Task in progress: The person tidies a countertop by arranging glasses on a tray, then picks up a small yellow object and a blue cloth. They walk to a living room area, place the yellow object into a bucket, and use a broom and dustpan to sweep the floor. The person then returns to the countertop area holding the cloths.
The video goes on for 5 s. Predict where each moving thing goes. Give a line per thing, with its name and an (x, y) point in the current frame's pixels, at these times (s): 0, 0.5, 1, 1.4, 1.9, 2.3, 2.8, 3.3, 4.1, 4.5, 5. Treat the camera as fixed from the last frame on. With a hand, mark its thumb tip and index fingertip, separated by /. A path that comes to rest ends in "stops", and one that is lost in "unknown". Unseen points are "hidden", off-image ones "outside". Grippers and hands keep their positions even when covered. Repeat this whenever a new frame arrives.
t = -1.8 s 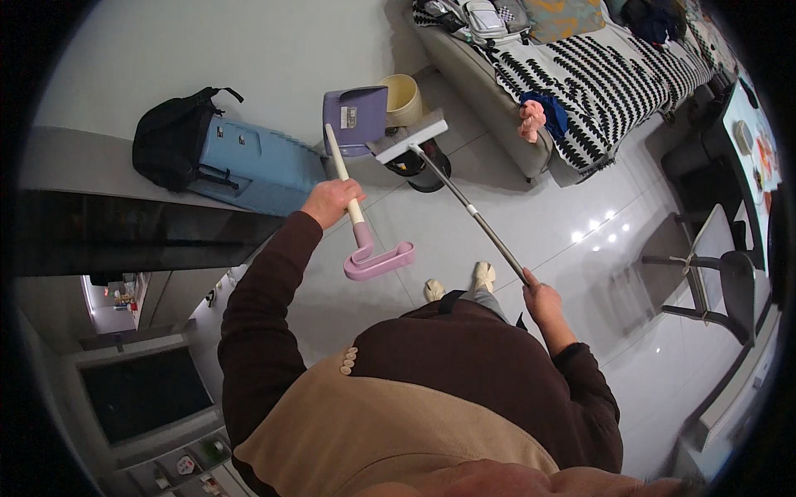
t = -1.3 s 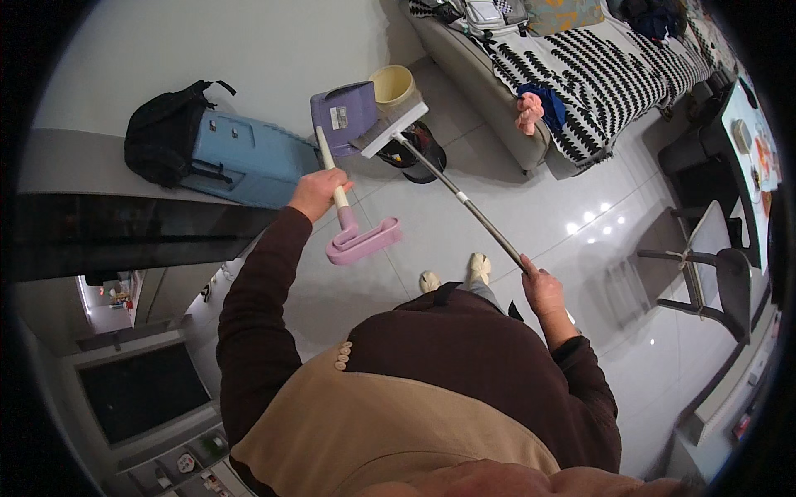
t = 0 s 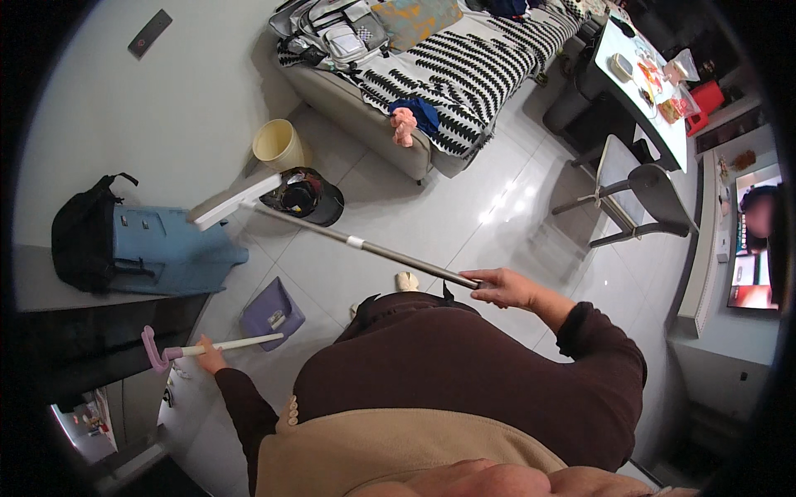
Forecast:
purple long-handled dustpan: (274, 318) (284, 295) (289, 290) (283, 301) (288, 302) (259, 287) (278, 287) (273, 281) (216, 223) (210, 198) (222, 189)
white broom with metal pole: (356, 242) (270, 300) (215, 325) (188, 336) (165, 350) (214, 326) (216, 312) (216, 310) (144, 231) (141, 195) (159, 178)
left hand: (201, 336)/(205, 338) (247, 310)/(249, 312) (267, 304)/(270, 298) (267, 310)/(263, 306) (260, 295)/(247, 311) (261, 292)/(252, 307) (257, 295)/(241, 307) (238, 302)/(239, 303) (163, 243)/(166, 244) (165, 205)/(163, 206) (174, 196)/(176, 192)
right hand: (477, 296)/(464, 278) (326, 313)/(320, 303) (247, 309)/(251, 314) (213, 307)/(219, 313) (188, 325)/(196, 331) (209, 328)/(215, 330) (201, 261)/(203, 271) (266, 205)/(263, 213) (296, 173)/(293, 177) (284, 182)/(281, 185) (289, 194)/(286, 195)

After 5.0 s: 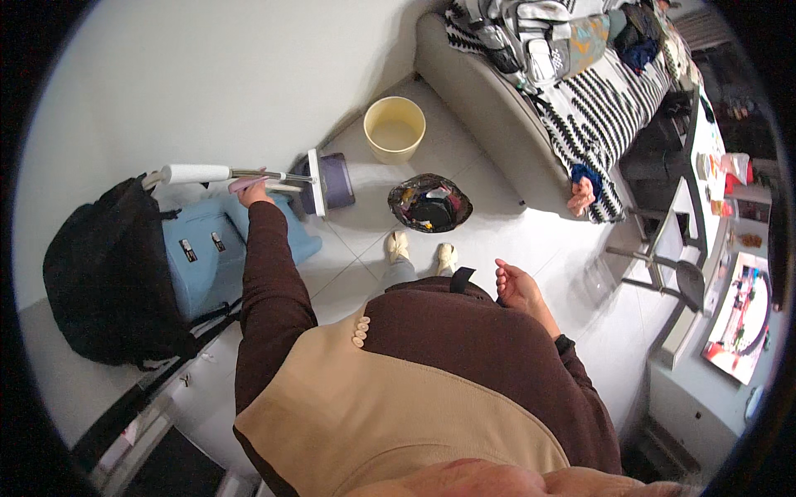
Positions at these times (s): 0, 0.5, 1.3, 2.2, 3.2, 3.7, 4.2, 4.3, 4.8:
purple long-handled dustpan: (327, 181) (333, 188) (365, 184) (365, 184) hidden hidden hidden hidden hidden
white broom with metal pole: (249, 174) (234, 187) (261, 195) (261, 195) hidden hidden hidden hidden hidden
pink cloth: (581, 195) (581, 195) (581, 195) (589, 221) (567, 377) (492, 458) (466, 493) outside outside
blue cloth: (590, 179) (590, 179) (590, 179) (605, 200) (582, 358) (511, 450) (454, 476) (458, 483) outside
left hand: (246, 182)/(246, 173) (244, 193)/(236, 191) (331, 215)/(333, 215) (511, 196)/(504, 193) (568, 367)/(565, 364) (507, 451)/(494, 449) (476, 478)/(464, 476) (478, 485)/(465, 483) outside/(458, 494)
right hand: (505, 265)/(498, 263) (504, 265)/(497, 263) (571, 215)/(585, 215) (601, 210)/(603, 210) (566, 387)/(575, 380) (481, 462)/(490, 462) outside outside outside

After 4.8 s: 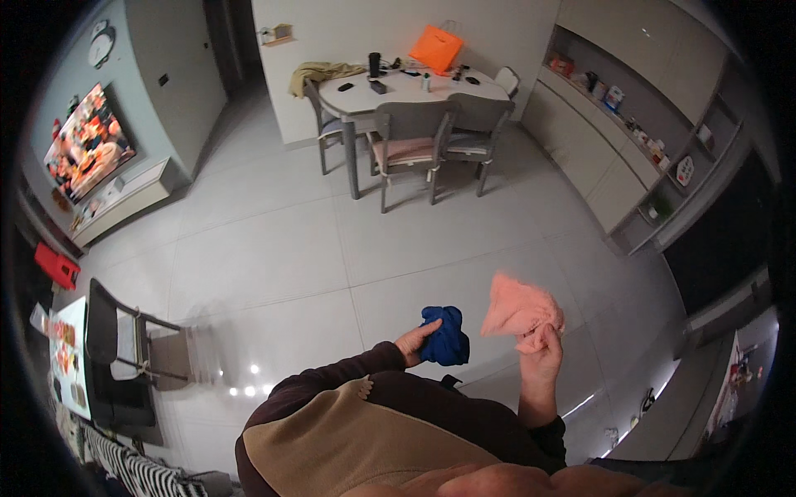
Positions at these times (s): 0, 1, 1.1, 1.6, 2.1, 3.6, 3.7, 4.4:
pink cloth: (521, 312) (597, 286) (605, 277) (640, 253) (672, 258) (703, 260) (703, 260) (706, 243)
blue cloth: (444, 335) (588, 277) (596, 265) (633, 243) (669, 250) (702, 257) (702, 256) (705, 240)
left hand: (439, 318)/(452, 326) (596, 267)/(592, 282) (607, 260)/(601, 273) (641, 241)/(640, 254) (673, 247)/(672, 259) (702, 255)/(702, 261) (702, 254)/(702, 260) (705, 238)/(706, 243)
right hand: (551, 326)/(545, 316) (607, 268)/(610, 265) (614, 259)/(618, 254) (632, 301)/(627, 307) (664, 298)/(662, 301) (682, 333)/(681, 333) (683, 332)/(682, 332) (687, 305)/(688, 306)

